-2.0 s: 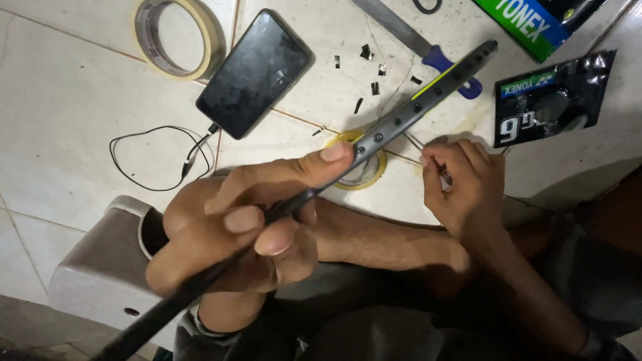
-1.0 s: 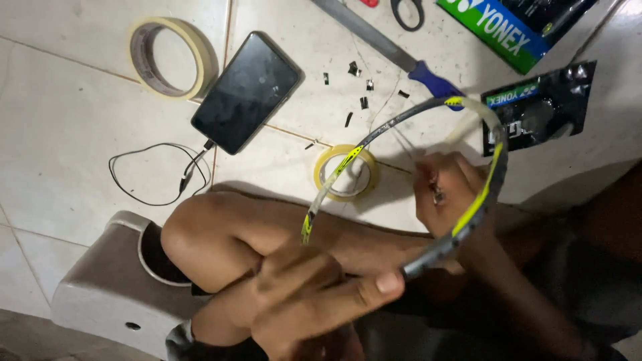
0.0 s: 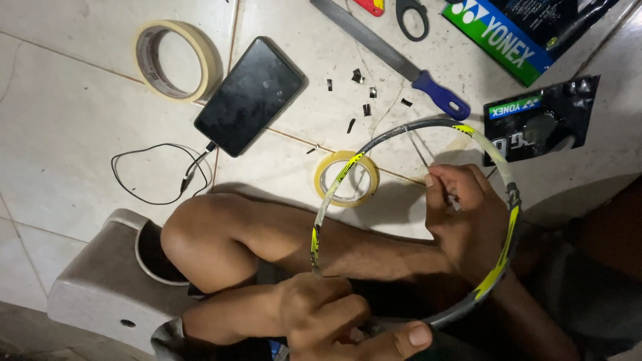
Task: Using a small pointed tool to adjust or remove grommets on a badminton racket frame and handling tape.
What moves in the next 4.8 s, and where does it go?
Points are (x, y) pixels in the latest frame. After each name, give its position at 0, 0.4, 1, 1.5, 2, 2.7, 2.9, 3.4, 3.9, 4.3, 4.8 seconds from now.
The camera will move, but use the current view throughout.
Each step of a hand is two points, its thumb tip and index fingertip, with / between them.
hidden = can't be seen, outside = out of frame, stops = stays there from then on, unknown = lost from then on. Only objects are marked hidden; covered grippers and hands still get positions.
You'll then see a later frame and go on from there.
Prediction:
black and neon yellow unstrung badminton racket: (401, 261) (383, 246) (361, 238) (293, 189) (250, 150) (218, 105) (212, 83) (208, 75) (195, 89) (185, 126) (231, 135)
small pointed awl tool: (432, 172) (422, 169) (425, 167) (432, 154) (432, 153) (430, 152) (432, 143) (430, 144) (495, 152) (533, 161) (462, 167)
left hand: (374, 311)/(408, 324) (351, 332)/(386, 296) (343, 277)/(357, 256) (220, 243)/(201, 250) (157, 175)/(148, 171) (113, 104)/(100, 83) (110, 74)/(111, 63) (110, 67)/(114, 52) (69, 82)/(55, 44) (67, 105)/(45, 70) (119, 95)/(105, 66)
right hand: (431, 183)/(435, 170) (426, 178)/(423, 166) (423, 170)/(422, 160) (434, 162)/(433, 152) (430, 163)/(430, 154) (429, 158)/(428, 151) (432, 150)/(430, 144) (433, 152)/(428, 146) (496, 152)/(498, 147) (550, 149)/(563, 142) (466, 177)/(461, 162)

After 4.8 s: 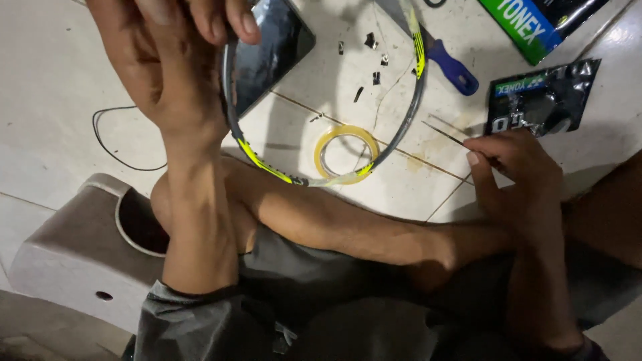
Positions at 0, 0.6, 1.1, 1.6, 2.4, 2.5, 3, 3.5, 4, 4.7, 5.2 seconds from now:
black and neon yellow unstrung badminton racket: (271, 75) (285, 62) (285, 69) (314, 116) (295, 89) (273, 80) outside outside outside (198, 14) (208, 21)
small pointed awl tool: (471, 148) (448, 131) (445, 135) (442, 137) (462, 163) (478, 168) outside (628, 103) (617, 82) (623, 86) (476, 166)
left hand: (158, 13)/outside (192, 29)/outside (218, 64)/outside (276, 154)/(248, 49) (255, 117)/outside (226, 99)/outside outside outside outside outside/(104, 11) outside
right hand: (475, 159)/(472, 144) (458, 146)/(448, 130) (456, 153)/(446, 137) (458, 160)/(445, 140) (467, 173)/(461, 159) (483, 177)/(481, 164) outside (617, 96)/(617, 78) (613, 77)/(610, 65) (605, 78)/(603, 63) (466, 154)/(470, 144)

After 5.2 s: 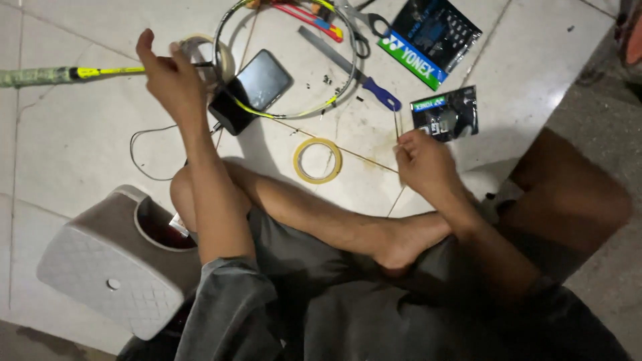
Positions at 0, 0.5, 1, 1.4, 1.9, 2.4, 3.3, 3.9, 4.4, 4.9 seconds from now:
black and neon yellow unstrung badminton racket: (218, 63) (196, 62) stops
small pointed awl tool: (398, 145) (414, 191) stops
thin yellowish clear tape roll: (317, 160) (319, 153) (352, 153) (364, 167) (382, 203) (405, 207) (420, 197) (374, 188) (360, 190) (334, 175)
left hand: (173, 51)/(148, 33) (318, 163)/(316, 153) (341, 175)/(349, 161) (310, 184)/(326, 167) (318, 219)/(336, 200) (362, 200)/(379, 187) (421, 228)/(427, 180) (384, 194)/(365, 169) (363, 189)/(370, 173) (384, 240)/(372, 222)
right hand: (401, 152)/(403, 146) (426, 159)/(440, 151) (468, 136)/(468, 122) (504, 104)/(483, 84) (512, 221)/(491, 166) (432, 249)/(441, 235) (445, 191)/(455, 195) outside outside (405, 219)/(398, 191)

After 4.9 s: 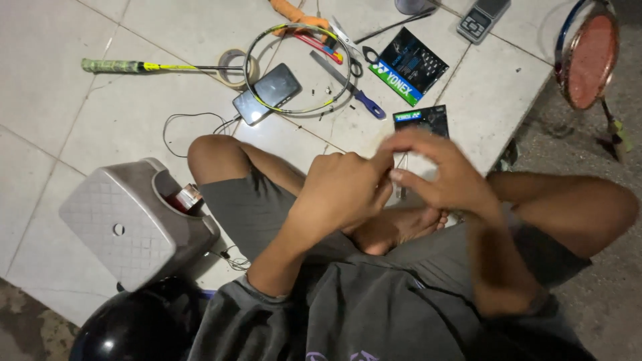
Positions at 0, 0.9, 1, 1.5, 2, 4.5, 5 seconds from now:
black and neon yellow unstrung badminton racket: (246, 68) (246, 68) (246, 68) (246, 68) (246, 68) outside outside
thin yellowish clear tape roll: (347, 152) (325, 156) (327, 157) (319, 162) stops
left hand: (384, 180)/(374, 175) (341, 169)/(339, 142) (354, 166)/(345, 143) (414, 139)/(410, 109) (409, 106)/(400, 91) (586, 229)/(568, 223) outside
right hand: (400, 164)/(396, 143) (536, 114)/(538, 98) (503, 121)/(502, 105) (423, 145)/(422, 123) (473, 105)/(490, 85) unknown

